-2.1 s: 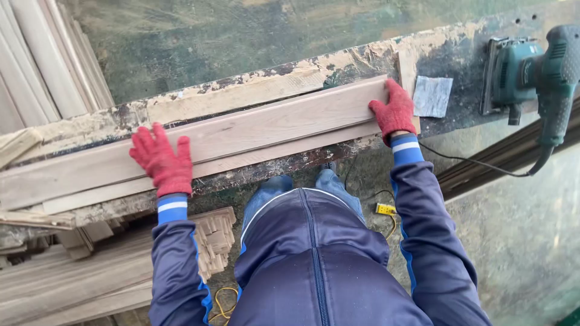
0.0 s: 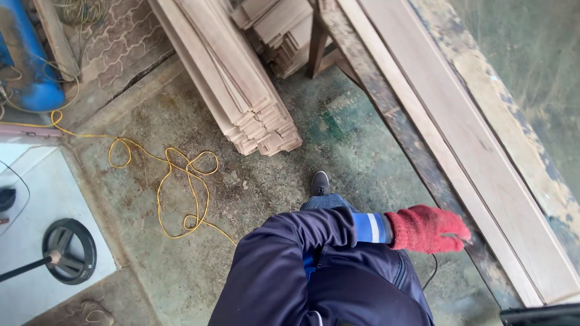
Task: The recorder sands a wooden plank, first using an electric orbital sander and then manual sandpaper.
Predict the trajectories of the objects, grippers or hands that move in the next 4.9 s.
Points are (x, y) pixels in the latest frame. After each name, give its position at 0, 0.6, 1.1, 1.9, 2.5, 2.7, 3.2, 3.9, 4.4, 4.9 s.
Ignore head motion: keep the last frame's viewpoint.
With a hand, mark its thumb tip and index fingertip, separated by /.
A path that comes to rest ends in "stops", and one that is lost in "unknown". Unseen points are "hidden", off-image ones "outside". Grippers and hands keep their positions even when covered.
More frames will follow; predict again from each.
teal electric orbital sander: (546, 317) (453, 144) (432, 114) (397, 69) (371, 41) (383, 26) (407, 71) (496, 177) (452, 153) (391, 71)
left hand: (458, 246)/(464, 235) (466, 188)/(477, 190) (477, 131)/(480, 139) (435, 61)/(426, 89) (412, 19)/(405, 52) (423, 11)/(411, 45) (454, 73)/(437, 92) (545, 190)/(520, 216) (494, 177)/(490, 187) (428, 72)/(420, 95)
right hand: (556, 296)/(554, 300) (448, 177)/(457, 172) (445, 130)/(449, 132) (403, 74)/(414, 79) (387, 49)/(395, 52) (393, 37)/(399, 42) (420, 82)/(427, 88) (502, 202)/(504, 212) (466, 166)/(471, 172) (400, 80)/(408, 84)

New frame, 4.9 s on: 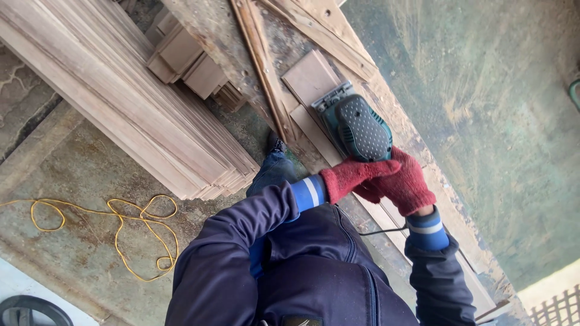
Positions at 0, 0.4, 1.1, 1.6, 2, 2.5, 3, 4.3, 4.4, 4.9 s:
teal electric orbital sander: (357, 127) (313, 66) (325, 75) (324, 71) (329, 111) (396, 174) (444, 217) (310, 75) (306, 69) (330, 112)
left hand: (397, 164)/(387, 169) (361, 92)/(353, 99) (371, 107)/(361, 110) (368, 98)/(358, 108) (379, 138)/(367, 143) (438, 219)/(419, 219) (479, 273)/(459, 273) (355, 104)/(348, 120) (349, 95)/(344, 111) (375, 144)/(363, 154)
right hand: (369, 164)/(376, 163) (329, 103)/(337, 102) (339, 111)/(348, 113) (341, 108)/(345, 104) (351, 147)/(355, 143) (406, 211)/(412, 214) (443, 260)/(446, 256) (333, 108)/(336, 107) (328, 102)/(330, 101) (347, 138)/(354, 138)

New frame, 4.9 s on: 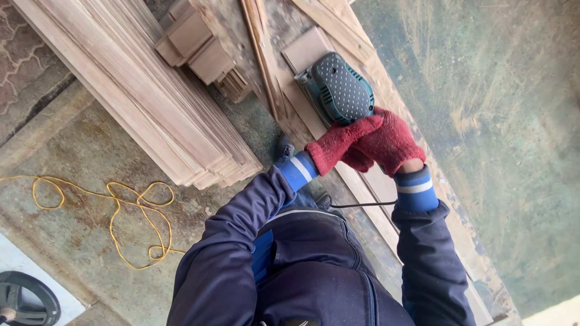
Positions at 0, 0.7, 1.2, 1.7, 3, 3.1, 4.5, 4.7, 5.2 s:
teal electric orbital sander: (338, 89) (434, 208) (437, 211) (400, 166) outside (510, 320) (499, 309) outside outside
left hand: (381, 118)/(370, 134) (473, 255)/(446, 259) (475, 261)/(452, 264) (411, 195)/(410, 194) outside outside outside outside outside
right hand: (353, 114)/(361, 117) (442, 244)/(443, 244) (440, 255)/(443, 259) (415, 203)/(411, 197) outside outside outside/(494, 324) outside outside

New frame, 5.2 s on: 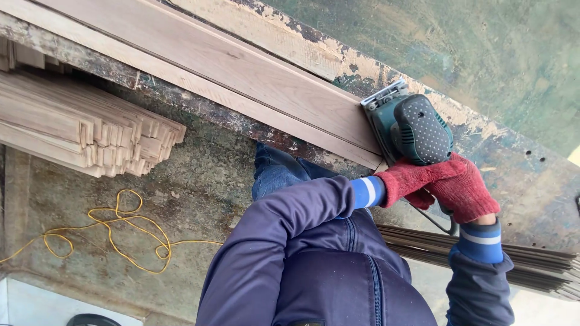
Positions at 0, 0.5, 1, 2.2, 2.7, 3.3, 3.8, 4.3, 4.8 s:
teal electric orbital sander: (411, 129) (331, 108) (241, 95) (82, 25) (27, 9) (89, 36) (217, 67) (293, 111) (292, 120)
left hand: (455, 171)/(446, 183) (379, 132)/(370, 145) (271, 116)/(286, 138) (69, 24)/(136, 51) (79, 33)/(112, 36) (125, 62)/(153, 64) (257, 103)/(266, 103) (303, 159)/(314, 172) (277, 166)/(309, 173)
right hand: (424, 174)/(431, 170) (352, 145)/(360, 136) (271, 135)/(275, 116) (127, 65)/(146, 49) (52, 42)/(68, 26) (135, 67)/(152, 64) (241, 114)/(252, 105) (299, 156)/(310, 158) (308, 171)/(316, 166)

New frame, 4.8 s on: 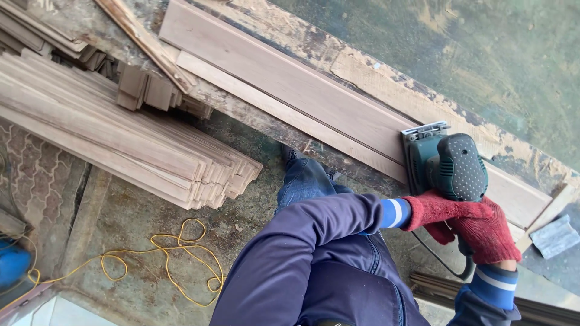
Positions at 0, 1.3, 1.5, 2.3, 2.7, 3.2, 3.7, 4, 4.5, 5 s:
teal electric orbital sander: (448, 166) (201, 40) (182, 32) (250, 55) (334, 104) (444, 172) (475, 184) (427, 173) (401, 161) (504, 205)
left hand: (481, 212)/(467, 218) (217, 35)/(234, 41) (196, 29)/(216, 34) (285, 90)/(284, 68) (380, 120)/(374, 123) (516, 216)/(500, 222) (556, 247)/(535, 249) (512, 224)/(495, 221) (435, 183)/(427, 185) outside/(571, 259)
right hand: (453, 215)/(458, 210) (245, 60)/(253, 60) (227, 50)/(235, 51) (283, 77)/(285, 78) (381, 135)/(374, 132) (485, 221)/(480, 206) (507, 236)/(508, 229) (483, 218)/(474, 204) (464, 205)/(458, 204) (550, 258)/(545, 247)

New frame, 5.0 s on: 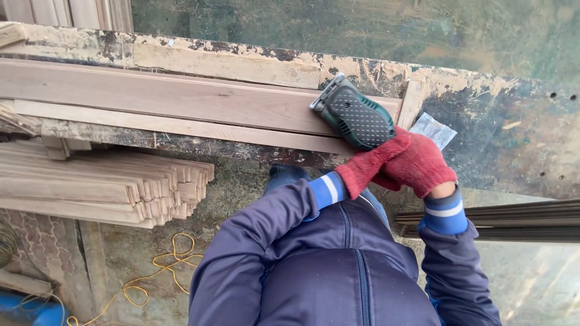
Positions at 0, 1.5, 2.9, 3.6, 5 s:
teal electric orbital sander: (354, 115) (521, 116) stops
gray-blue sandpaper piece: (434, 132) (434, 132) (463, 81) (375, 99) (308, 98)
left hand: (415, 135)/(405, 145) (238, 118)/(242, 112) (149, 71)/(124, 49) (142, 74)/(117, 49) (135, 68)/(104, 42)
right hand: (381, 153)/(387, 143) (420, 139)/(454, 116) (443, 104)/(459, 80) (381, 110)/(379, 99) (274, 115)/(296, 87)

